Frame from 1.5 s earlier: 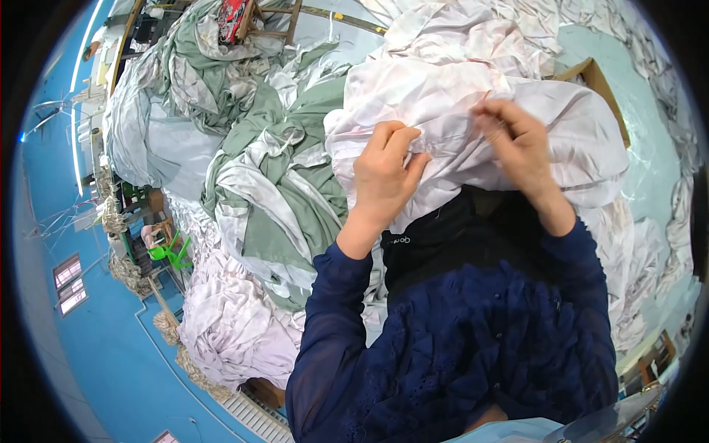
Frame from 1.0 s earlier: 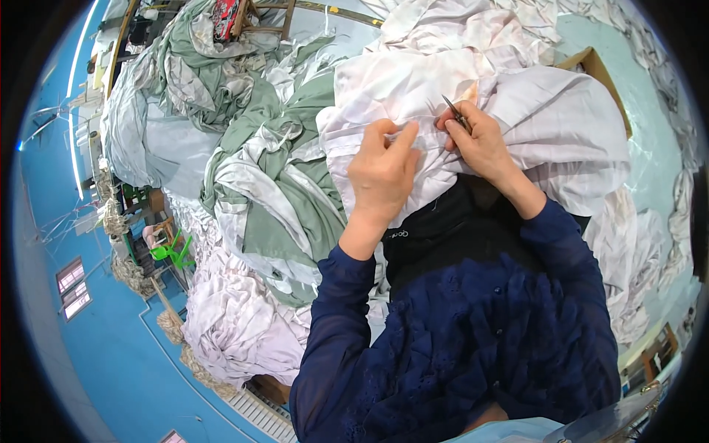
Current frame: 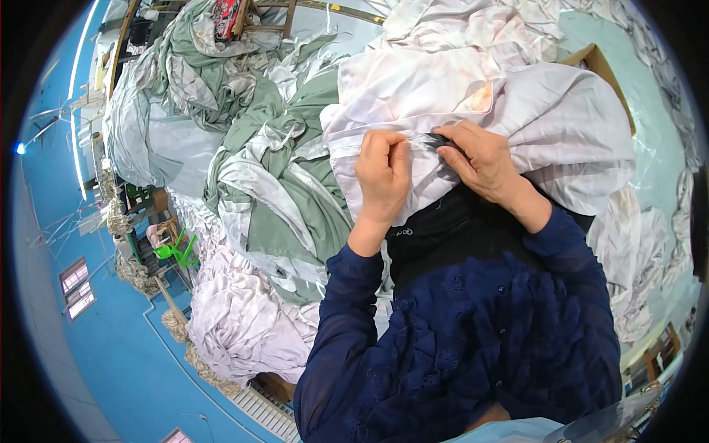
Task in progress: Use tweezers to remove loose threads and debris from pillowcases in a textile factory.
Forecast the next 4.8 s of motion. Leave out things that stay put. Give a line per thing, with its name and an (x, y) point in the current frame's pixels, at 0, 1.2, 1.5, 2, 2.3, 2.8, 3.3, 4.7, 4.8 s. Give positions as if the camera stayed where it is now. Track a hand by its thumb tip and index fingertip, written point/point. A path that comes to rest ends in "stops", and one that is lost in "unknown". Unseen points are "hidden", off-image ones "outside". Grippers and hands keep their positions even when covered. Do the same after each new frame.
black thread snips: (441, 142) (436, 147) (431, 150) (432, 149) (429, 148) (422, 148) (436, 137) (412, 148) (411, 147)
left hand: (405, 145)/(401, 138) (411, 149)/(408, 155) (414, 151)/(410, 156) (411, 152)/(408, 157) (402, 152)/(399, 156) (408, 151)/(403, 157) (404, 152)/(394, 152) stops
right hand: (446, 150)/(441, 133) (443, 156)/(442, 141) (440, 157)/(438, 142) (441, 157)/(439, 143) (438, 154)/(437, 139) (432, 155)/(429, 138) (440, 145)/(439, 128) (425, 156)/(420, 138) (424, 155)/(419, 138)

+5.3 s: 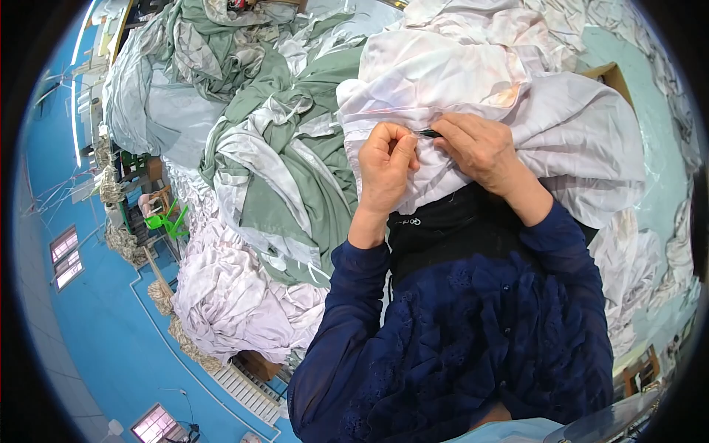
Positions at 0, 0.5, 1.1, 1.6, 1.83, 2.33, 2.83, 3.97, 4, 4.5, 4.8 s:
black thread snips: (430, 133) (438, 130) (462, 122) (462, 122) (456, 126) (452, 131) (447, 133) (463, 124) (466, 122) (575, 124) (565, 126)
pale pink pillowcase: (471, 106) (470, 104) (479, 104) (481, 105) (481, 104) (479, 106) (479, 106) (478, 106) (477, 105) (516, 118) (576, 145)
left hand: (412, 137)/(410, 141) (401, 140)/(398, 145) (428, 140)/(420, 137) (430, 130)/(420, 130) (429, 134)/(423, 136) (426, 137)/(419, 138) (425, 137)/(421, 138) (415, 141)/(410, 144) (411, 143)/(406, 146) (486, 160)/(481, 162) (685, 167)/(685, 160)
right hand: (441, 142)/(440, 125) (443, 140)/(441, 118) (458, 131)/(460, 112) (458, 132)/(460, 114) (458, 137)/(459, 120) (455, 143)/(458, 124) (456, 143)/(457, 124) (462, 133)/(464, 117) (466, 130)/(468, 114) (563, 131)/(565, 112) (518, 138)/(525, 127)

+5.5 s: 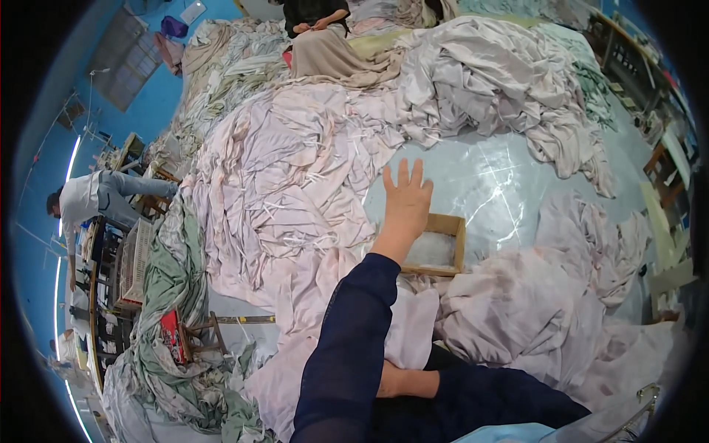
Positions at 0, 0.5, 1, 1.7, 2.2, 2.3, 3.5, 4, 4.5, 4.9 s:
black thread snips: (347, 373) (348, 379) (349, 377) (351, 373) (353, 371) (352, 370) (314, 400) (327, 381) (321, 378) (311, 373)
pale pink pillowcase: (388, 327) (375, 335) (370, 307) (339, 366) (334, 382) (331, 380) (316, 402) (316, 408) (314, 406) (311, 403)
left hand: (420, 201)/(423, 191) (335, 248)/(316, 166) unknown
right hand: (356, 386)/(341, 377) (354, 384)/(351, 375) (356, 383)/(351, 371) (356, 381)/(353, 371) (361, 378)/(356, 369) (361, 374)/(355, 365) (309, 408)/(303, 401) (326, 388)/(319, 382) (320, 387)/(322, 385) (308, 378)/(312, 374)

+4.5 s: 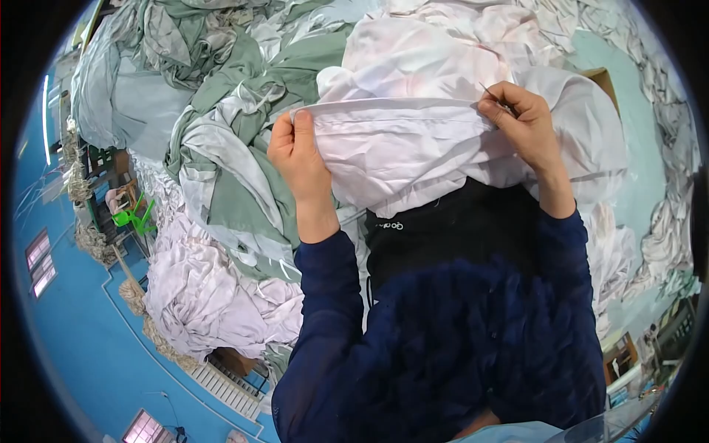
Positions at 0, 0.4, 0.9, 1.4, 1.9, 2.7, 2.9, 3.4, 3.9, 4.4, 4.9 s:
black thread snips: (500, 102) (492, 82) (491, 78) (484, 70) (533, 68) (548, 93) (551, 92) (538, 92) (497, 97) (474, 95) (480, 98)
pale pink pillowcase: (449, 122) (448, 113) (463, 111) (476, 116) (498, 121) (491, 119) (492, 120) (501, 125) (487, 125) stops
left hand: (307, 111)/(315, 115) (297, 104)/(303, 107) (309, 98)/(314, 102) (353, 84)/(337, 72) (479, 77)/(474, 90) (479, 81)/(475, 93) (480, 83)/(478, 91) (489, 91)/(492, 89) (454, 71)/(451, 81) (454, 76)/(451, 86) (464, 84)/(463, 93)
right hand: (482, 108)/(483, 109) (477, 83)/(489, 84) (470, 73)/(494, 92) (463, 69)/(482, 100) (511, 62)/(509, 68) (507, 99)/(509, 107) (519, 95)/(517, 105) (514, 87)/(514, 88) (497, 109)/(501, 89) (486, 110)/(488, 93) (491, 110)/(492, 97)

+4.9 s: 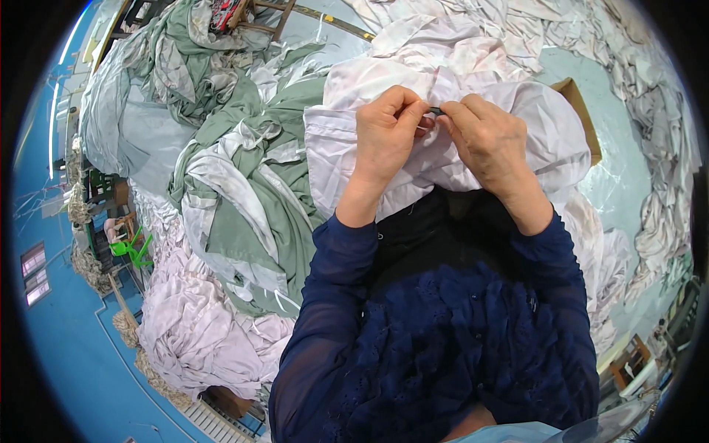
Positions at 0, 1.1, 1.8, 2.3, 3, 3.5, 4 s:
black thread snips: (436, 112) (553, 87) (635, 144) (432, 208) (456, 213) (563, 185) (642, 162)
pale pink pillowcase: (441, 133) (467, 135) (444, 144) (439, 145) (428, 149) stops
left hand: (424, 103)/(423, 110) (447, 105)/(445, 106) (317, 136)/(303, 129) (291, 131)/(291, 132) (292, 142)/(292, 141) (283, 134)/(281, 135) (281, 125)/(281, 123)
right hand: (448, 121)/(446, 109) (537, 94)/(533, 108) (625, 137)/(621, 144) (431, 209)/(420, 201) (439, 209)/(440, 208) (399, 215)/(386, 209) (620, 149)/(617, 141)

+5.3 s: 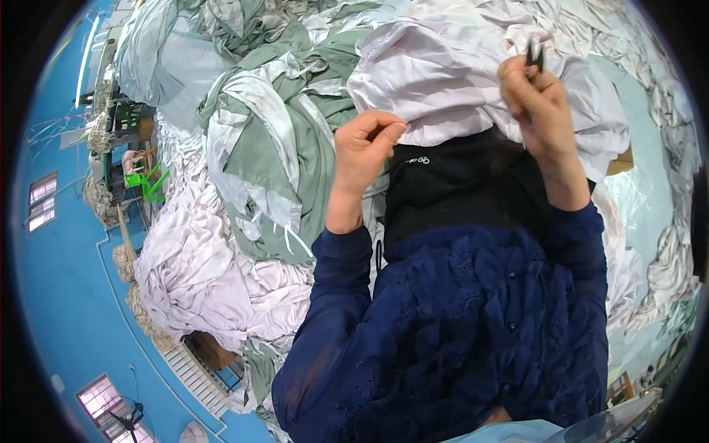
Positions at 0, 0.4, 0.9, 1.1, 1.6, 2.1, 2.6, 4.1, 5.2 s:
black thread snips: (534, 60) (592, 30) (387, 42) (393, 28) (572, 20) (621, 21) (642, 49) (518, 29) (650, 243)
pale pink pillowcase: (476, 83) (462, 84) (508, 72) (528, 90) (508, 78) (574, 81) (597, 81) (506, 64) (534, 111)
left hand: (402, 128)/(402, 126) (340, 103)/(339, 102) (300, 54)/(304, 58) outside outside outside (618, 28)/(611, 31) (396, 38)/(392, 20) (454, 148)/(469, 126)
right hand: (502, 77)/(495, 82) (562, 26)/(539, 23) (341, 95)/(315, 58) (351, 59)/(345, 53) (547, 13)/(539, 16) (601, 15)/(590, 4) (627, 41)/(617, 23) (498, 35)/(470, 2) (655, 230)/(655, 229)

